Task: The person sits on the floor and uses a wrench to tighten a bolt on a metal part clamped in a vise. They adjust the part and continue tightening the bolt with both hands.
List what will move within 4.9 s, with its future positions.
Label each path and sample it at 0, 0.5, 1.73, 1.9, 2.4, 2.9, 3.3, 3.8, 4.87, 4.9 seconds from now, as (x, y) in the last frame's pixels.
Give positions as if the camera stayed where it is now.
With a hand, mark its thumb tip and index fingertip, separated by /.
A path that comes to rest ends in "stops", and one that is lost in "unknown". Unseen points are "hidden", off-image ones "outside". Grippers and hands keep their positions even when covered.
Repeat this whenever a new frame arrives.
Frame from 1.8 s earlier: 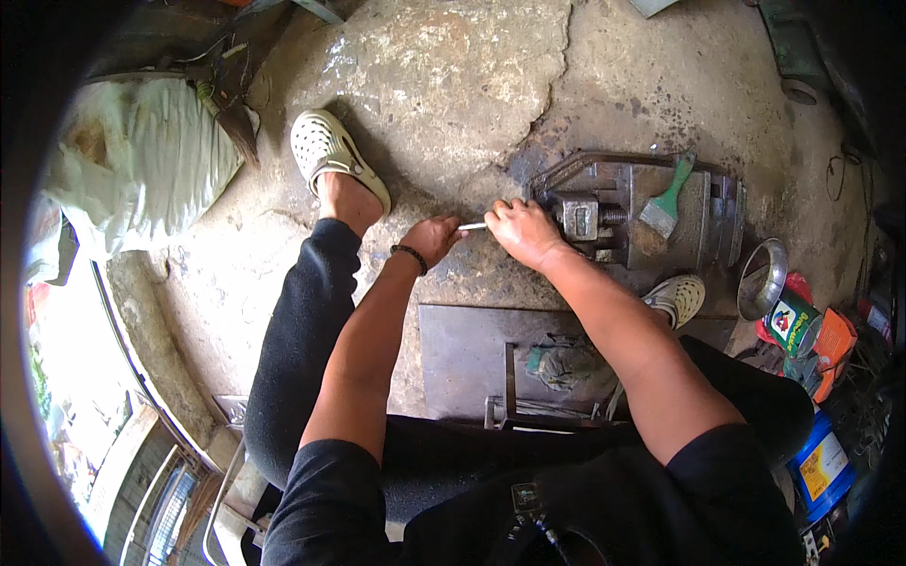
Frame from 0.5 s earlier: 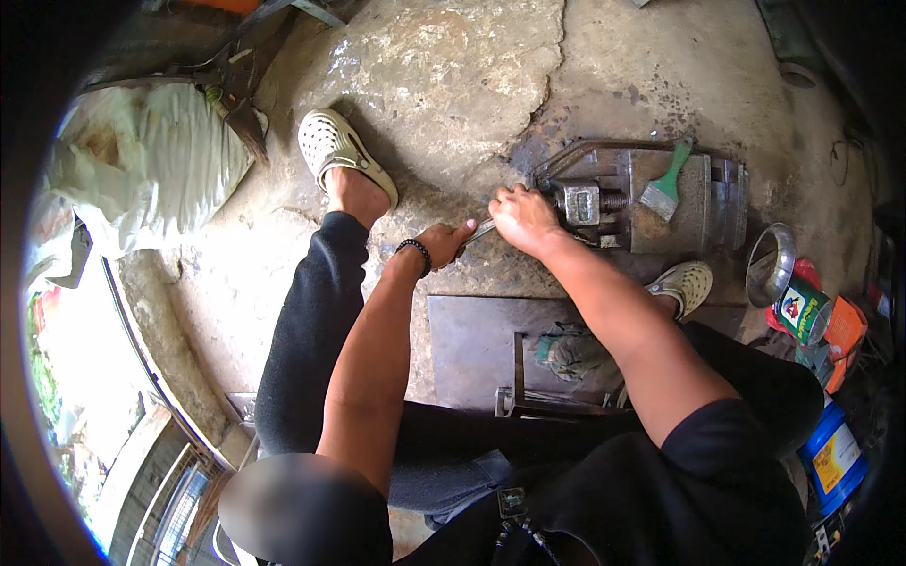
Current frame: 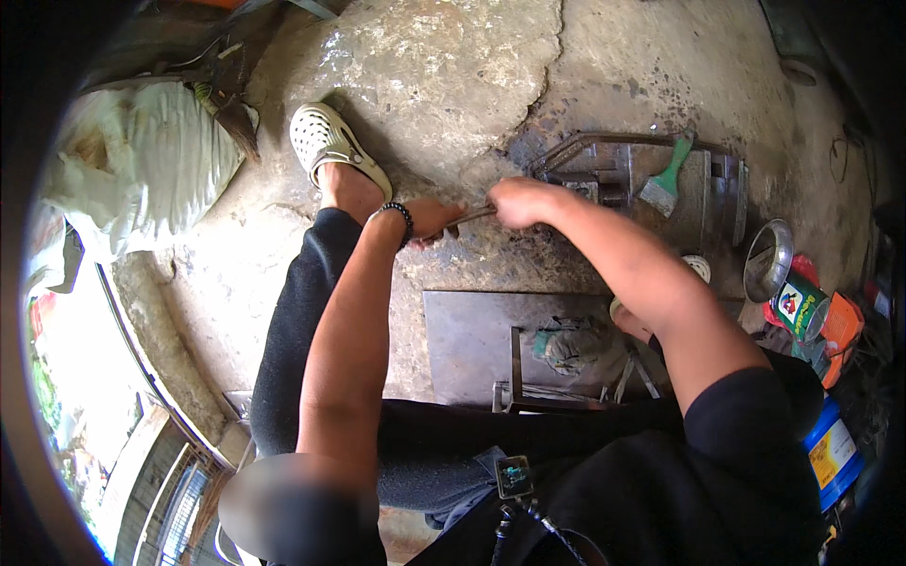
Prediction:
silver adjustable wrench: (467, 216) (472, 199) (470, 187) (478, 199) (482, 204) (482, 209) (487, 220) (484, 224) (475, 189) (476, 190)
left hand: (472, 203)/(446, 240) (466, 201)/(448, 201) (475, 195)/(456, 180) (472, 206)/(464, 188) (478, 211)/(473, 198) (476, 212)/(469, 208) (480, 220)/(466, 243) (479, 217)/(465, 241) (469, 193)/(456, 189) (470, 192)/(456, 188)
right hand: (498, 221)/(506, 212) (484, 221)/(494, 187) (496, 209)/(503, 205) (493, 220)/(506, 218) (492, 222)/(500, 199) (490, 217)/(505, 209) (475, 211)/(504, 222) (496, 210)/(497, 206) (504, 196)/(502, 189) (504, 194)/(503, 189)

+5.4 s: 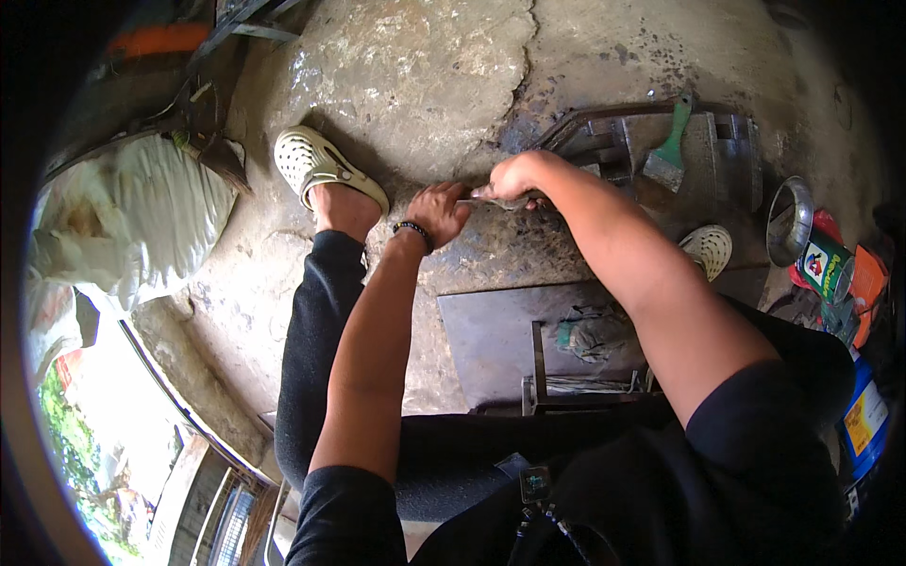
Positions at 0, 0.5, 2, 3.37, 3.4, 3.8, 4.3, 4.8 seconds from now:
silver adjustable wrench: (471, 198) (480, 201) (474, 217) (484, 209) (483, 209) (481, 203) (484, 221) (478, 220)
left hand: (469, 200)/(459, 190) (478, 207)/(471, 198) (467, 207)/(452, 243) (482, 216)/(471, 202) (481, 215)/(471, 201) (479, 210)/(467, 199) (476, 221)/(463, 248) (472, 216)/(455, 249)
right hand: (475, 203)/(507, 204) (504, 229)/(504, 200) (506, 213)/(504, 207) (481, 204)/(505, 200) (482, 206)/(503, 193) (492, 218)/(512, 201) (482, 214)/(491, 195) (511, 215)/(511, 209)

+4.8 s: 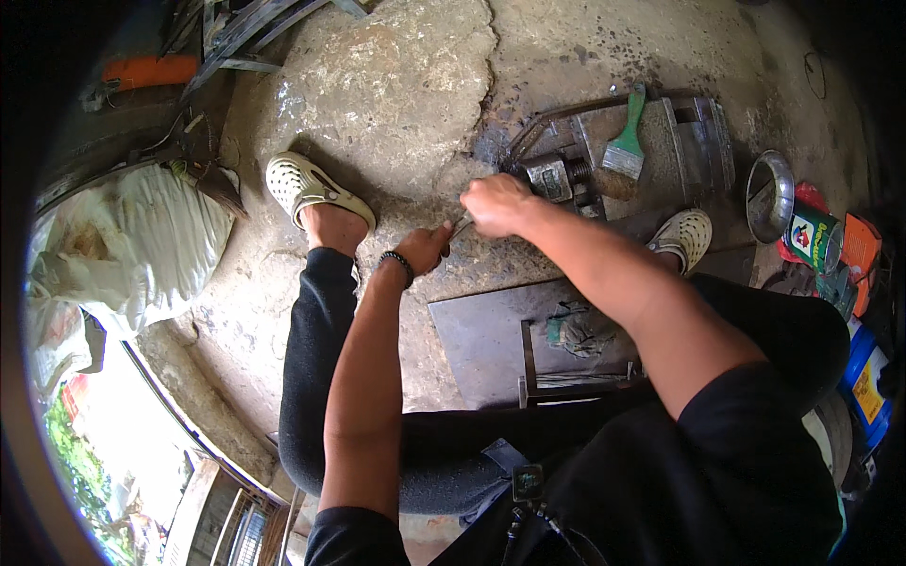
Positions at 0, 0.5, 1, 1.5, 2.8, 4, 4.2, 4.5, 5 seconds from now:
silver adjustable wrench: (459, 226) (448, 198) (447, 196) (462, 211) (458, 230) (450, 213) (445, 199) stops
left hand: (453, 223)/(440, 256) (441, 202)/(424, 206) (440, 198)/(422, 203) (457, 220)/(447, 210) (454, 229)/(443, 256) (438, 220)/(424, 222) (438, 200)/(420, 206) (453, 219)/(435, 203) (450, 211)/(435, 196)
right hand: (489, 219)/(489, 214) (473, 205)/(474, 189) (475, 200)/(476, 194) (454, 204)/(488, 209) (469, 214)/(475, 211) (474, 209)/(469, 193) (475, 203)/(475, 199) (453, 202)/(478, 210) (483, 214)/(486, 212)

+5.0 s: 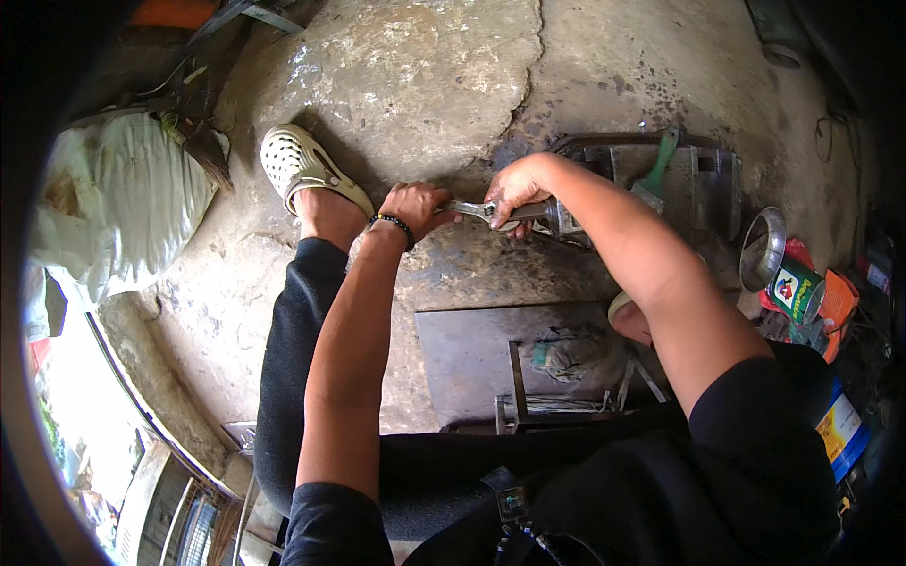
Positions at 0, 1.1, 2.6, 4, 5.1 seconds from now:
silver adjustable wrench: (460, 208) (456, 208) (449, 195) (463, 220) (464, 239)
left hand: (457, 218)/(442, 200) (450, 216)/(439, 199) (433, 202)/(433, 184) (456, 226)/(443, 213) (453, 232)/(437, 262)
right hand: (492, 227)/(495, 226) (493, 222)/(486, 213) (469, 214)/(480, 209) (487, 235)/(496, 220) (480, 217)/(484, 212)

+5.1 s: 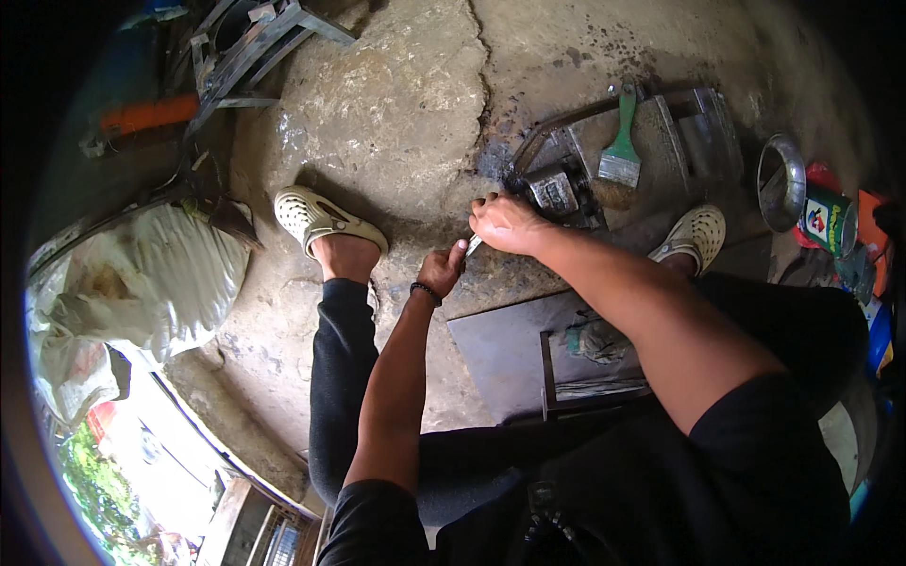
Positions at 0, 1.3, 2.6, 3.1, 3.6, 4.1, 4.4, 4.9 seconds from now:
silver adjustable wrench: (471, 246) (459, 240) (448, 217) (473, 243) (464, 241) (474, 243) (471, 249) (469, 254)
left hand: (462, 242)/(455, 272) (440, 248)/(433, 245) (446, 225)/(432, 206) (470, 253)/(460, 258) (463, 244)/(456, 244) (465, 244)/(459, 265) (460, 240)/(450, 283) (464, 238)/(453, 284)
right hand: (478, 223)/(483, 218) (479, 242)/(471, 215) (486, 217)/(482, 212) (489, 240)/(491, 241) (475, 233)/(482, 218) (464, 216)/(487, 218) (466, 219)/(479, 213) (487, 228)/(488, 220)

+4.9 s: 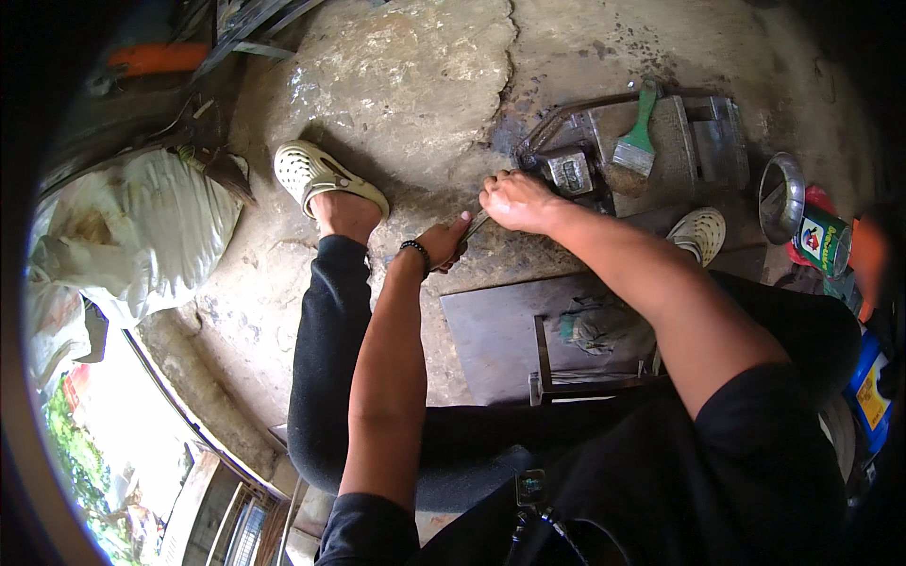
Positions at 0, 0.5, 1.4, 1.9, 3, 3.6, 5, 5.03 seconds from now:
silver adjustable wrench: (473, 226) (471, 225) (471, 205) (468, 209) (472, 213) (464, 211) stops
left hand: (470, 210)/(454, 256) (482, 235)/(463, 215) (460, 214)/(438, 212) (449, 219)/(447, 209) (458, 226)/(451, 221) (448, 224)/(442, 216) (451, 220)/(432, 222) (450, 219)/(431, 221)
right hand: (495, 202)/(495, 195) (499, 202)/(496, 198) (493, 216)/(499, 186) (510, 199)/(509, 191) (523, 209)/(518, 180) (511, 207)/(515, 184) (511, 211)/(509, 184) (508, 210)/(505, 183)

